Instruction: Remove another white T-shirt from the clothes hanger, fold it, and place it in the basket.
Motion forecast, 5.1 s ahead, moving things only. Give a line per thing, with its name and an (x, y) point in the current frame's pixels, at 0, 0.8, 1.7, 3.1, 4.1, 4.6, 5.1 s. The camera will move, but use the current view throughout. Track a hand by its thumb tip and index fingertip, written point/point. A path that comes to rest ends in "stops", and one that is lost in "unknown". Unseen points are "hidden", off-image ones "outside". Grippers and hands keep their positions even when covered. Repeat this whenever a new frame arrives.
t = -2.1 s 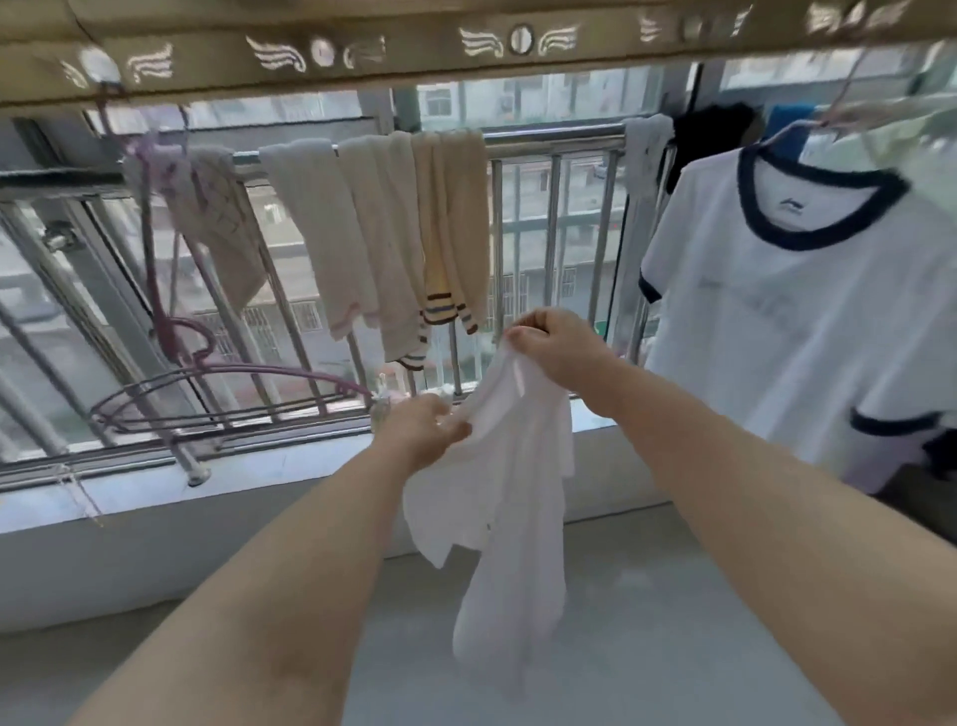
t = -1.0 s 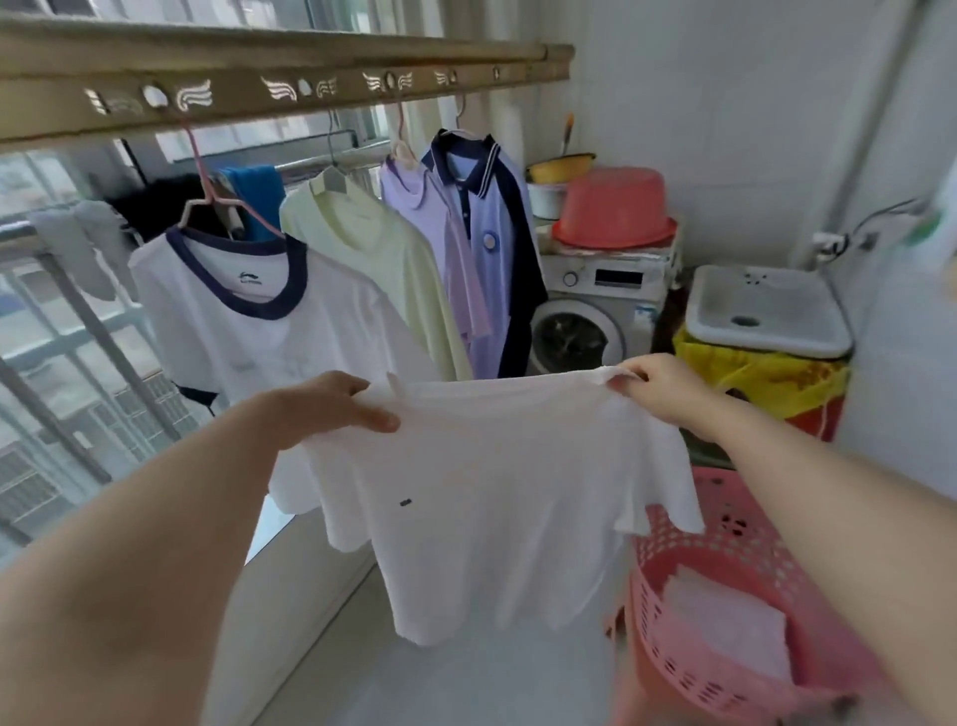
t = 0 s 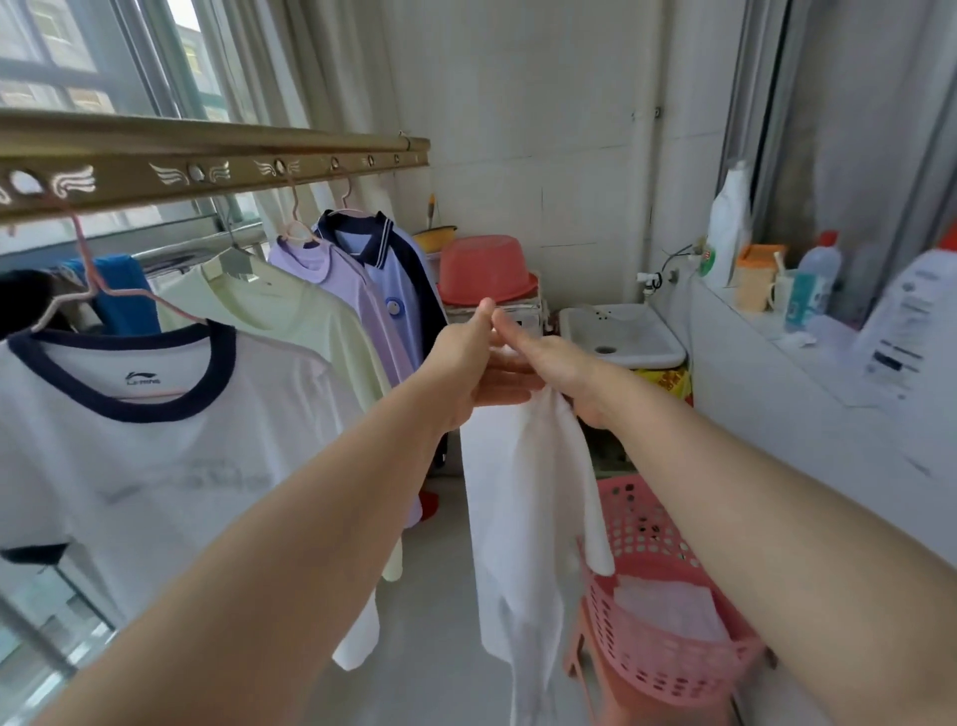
plain white T-shirt: (526, 516) (550, 506) (706, 370) outside (693, 592) (721, 656) (738, 620)
left hand: (497, 306)/(523, 347) (541, 366)/(521, 359) (625, 249)/(622, 251) outside (645, 585)/(626, 593) (647, 646)/(647, 631) (688, 602)/(688, 601)
right hand: (492, 316)/(481, 356) (626, 454)/(635, 452) (801, 278)/(777, 270) outside/(722, 686) (749, 601)/(744, 607) (774, 631)/(775, 619) (744, 580)/(745, 603)

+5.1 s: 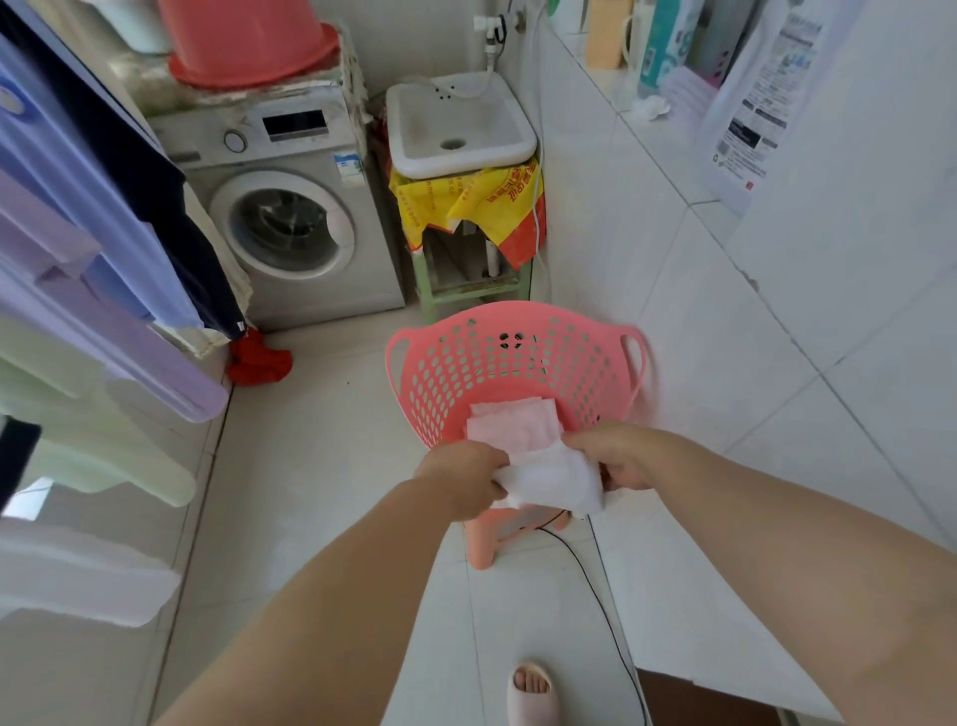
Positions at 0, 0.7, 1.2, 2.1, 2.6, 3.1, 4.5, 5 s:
plain white T-shirt: (550, 479) (513, 345) (333, 355) (395, 359) (391, 332) (350, 297) (443, 377) (498, 347)
left hand: (499, 477)/(502, 470) (459, 327)/(400, 300) (414, 254)/(410, 227) (291, 249)/(299, 263) (374, 223)/(410, 256) (346, 239)/(274, 74) (403, 369)/(396, 351) (459, 334)/(450, 324)
right hand: (559, 437)/(561, 455) (511, 295)/(491, 282) (422, 283)/(376, 134) (478, 246)/(516, 220) (333, 162)/(427, 198) (402, 231)/(385, 202) (483, 374)/(505, 335) (536, 339)/(549, 308)

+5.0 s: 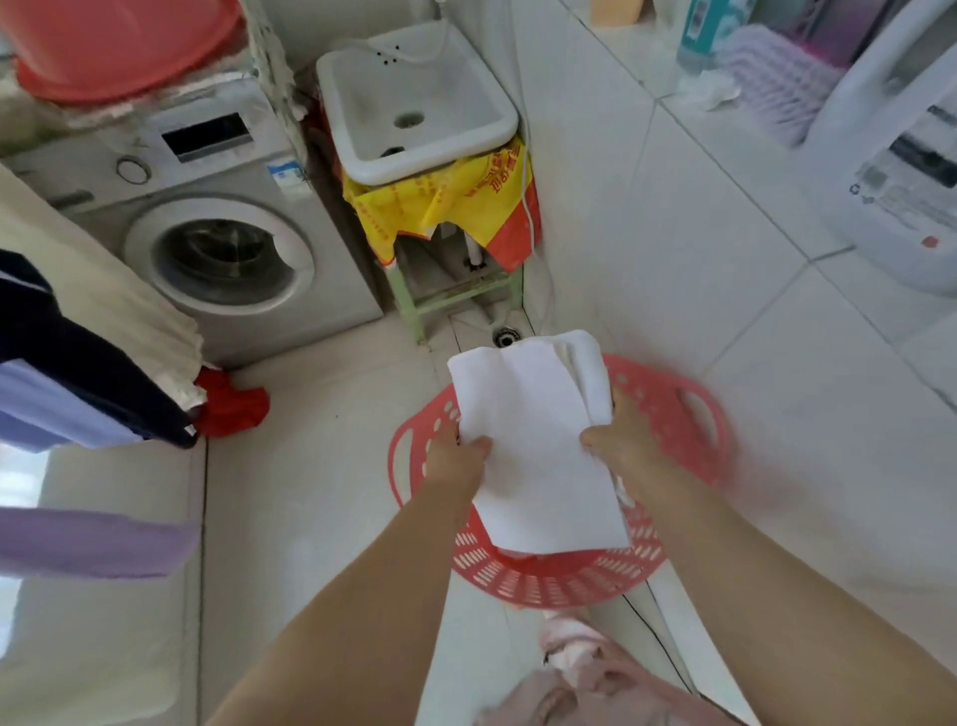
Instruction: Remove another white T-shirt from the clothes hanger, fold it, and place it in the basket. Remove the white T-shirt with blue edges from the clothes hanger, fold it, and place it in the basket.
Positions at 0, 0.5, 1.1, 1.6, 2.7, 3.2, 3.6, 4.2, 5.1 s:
plain white T-shirt: (535, 445) (544, 465) (537, 491) (546, 557) stops
left hand: (483, 439)/(465, 416) (497, 459)/(475, 451) (467, 457)/(475, 453) (350, 530)/(353, 515) outside unknown
right hand: (591, 442)/(595, 386) (591, 452)/(604, 406) (543, 444)/(535, 431) (436, 510)/(421, 508) outside unknown

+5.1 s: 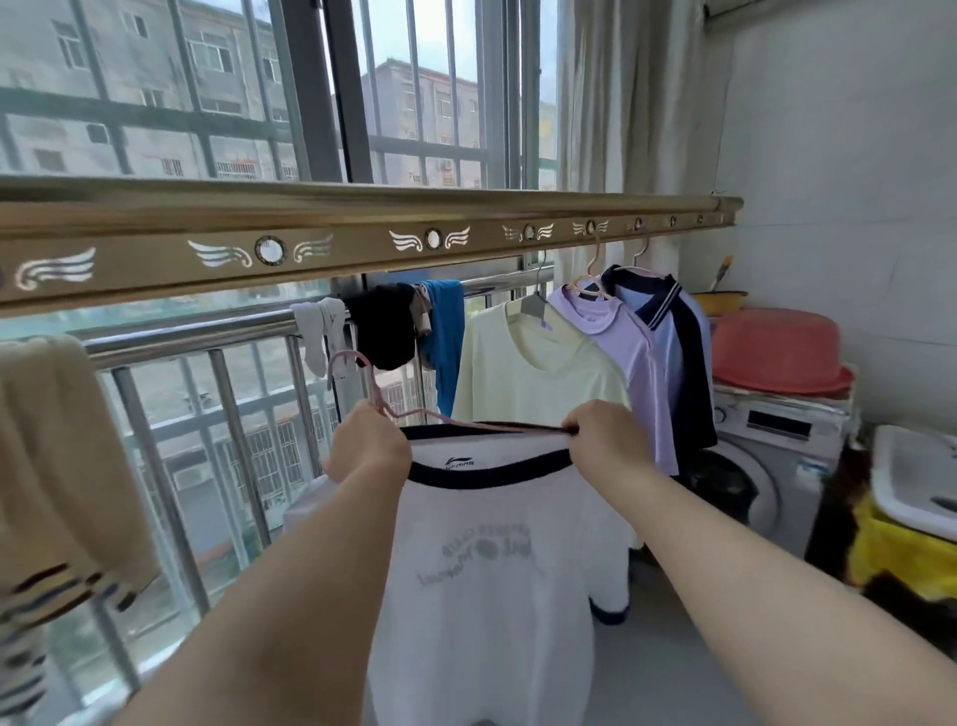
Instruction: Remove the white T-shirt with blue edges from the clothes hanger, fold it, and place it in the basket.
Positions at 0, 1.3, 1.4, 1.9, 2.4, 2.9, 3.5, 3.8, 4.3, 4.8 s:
white T-shirt with navy trim: (481, 576) (502, 564) (487, 563) (466, 566) (508, 607) (560, 632) (753, 672) (815, 706) (869, 724) outside
pink clothes hanger: (396, 415) (384, 351) (377, 349) (351, 365) (322, 394) (322, 394) (322, 394) hidden hidden hidden
left hand: (369, 426)/(383, 421) (326, 308)/(336, 307) (318, 306)/(331, 307) (305, 317)/(315, 323) (294, 426)/(287, 422) (490, 560)/(492, 565) (647, 442)/(637, 463) (754, 475)/(702, 485) (783, 465)/(758, 480) outside
right hand: (595, 443)/(571, 442) (482, 442)/(493, 457) (471, 444)/(481, 459) (449, 448)/(458, 459) (484, 448)/(491, 463) (621, 434)/(624, 453) outside outside outside outside

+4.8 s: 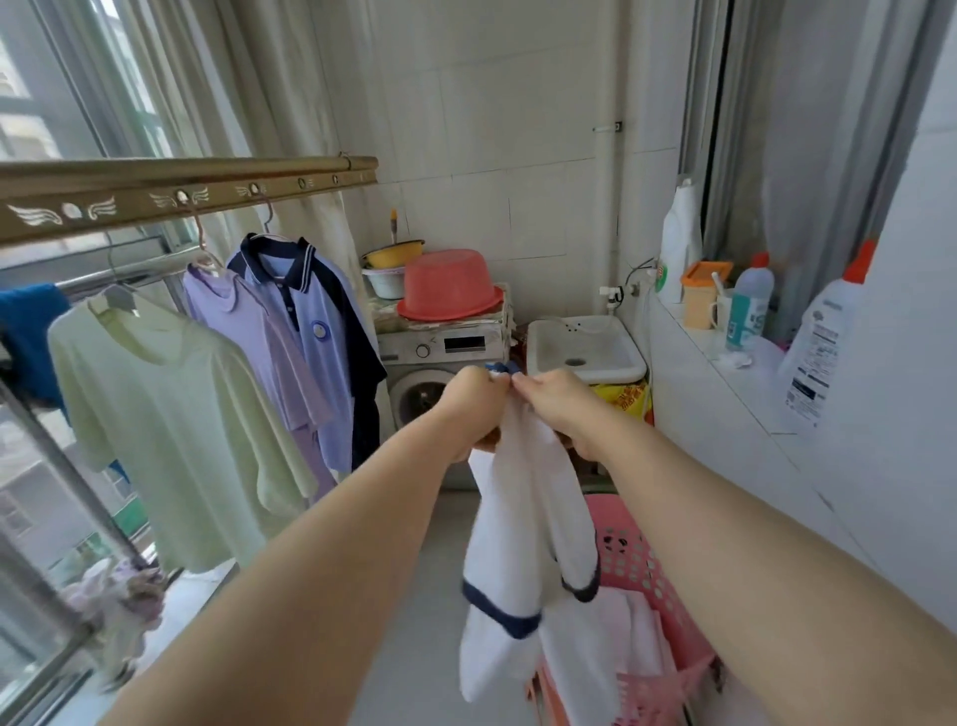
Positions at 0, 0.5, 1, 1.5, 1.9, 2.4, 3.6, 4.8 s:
white T-shirt with navy trim: (531, 546) (549, 550) (547, 524) (516, 507) (560, 460) (608, 496) outside (633, 701)
left hand: (505, 376)/(507, 402) (518, 360)/(545, 372) (517, 378)/(504, 379) (477, 373)/(462, 363) (483, 338)/(482, 333) (529, 377)/(543, 373) outside (576, 667)/(566, 680)
right hand: (515, 372)/(511, 395) (507, 334)/(503, 363) (538, 405)/(525, 373) (630, 408)/(625, 404) (666, 366)/(646, 365) (714, 426)/(693, 423) outside (686, 724)/(672, 712)

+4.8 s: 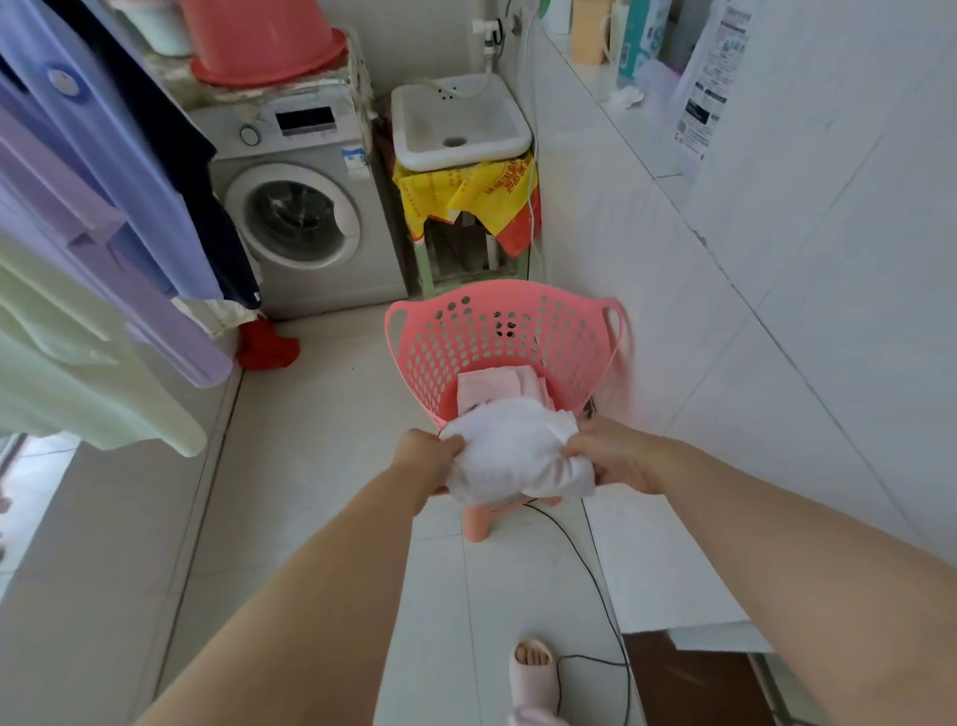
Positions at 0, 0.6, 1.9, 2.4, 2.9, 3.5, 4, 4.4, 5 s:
white T-shirt with navy trim: (516, 452) (536, 458) (320, 170) (243, 221) (330, 221) (238, 206) (250, 144) (362, 205) (464, 290)
left hand: (462, 439)/(454, 451) (491, 473)/(492, 469) outside outside (321, 118)/(266, 109) (211, 169)/(207, 141) (140, 68)/(165, 82) (308, 161)/(326, 188) (424, 289)/(429, 263)
right hand: (562, 458)/(550, 452) (581, 455)/(585, 441) (350, 209)/(352, 159) (367, 183)/(384, 208) (323, 109)/(316, 123) (261, 114)/(242, 105) outside/(274, 85) (390, 142)/(387, 160) (498, 300)/(492, 283)

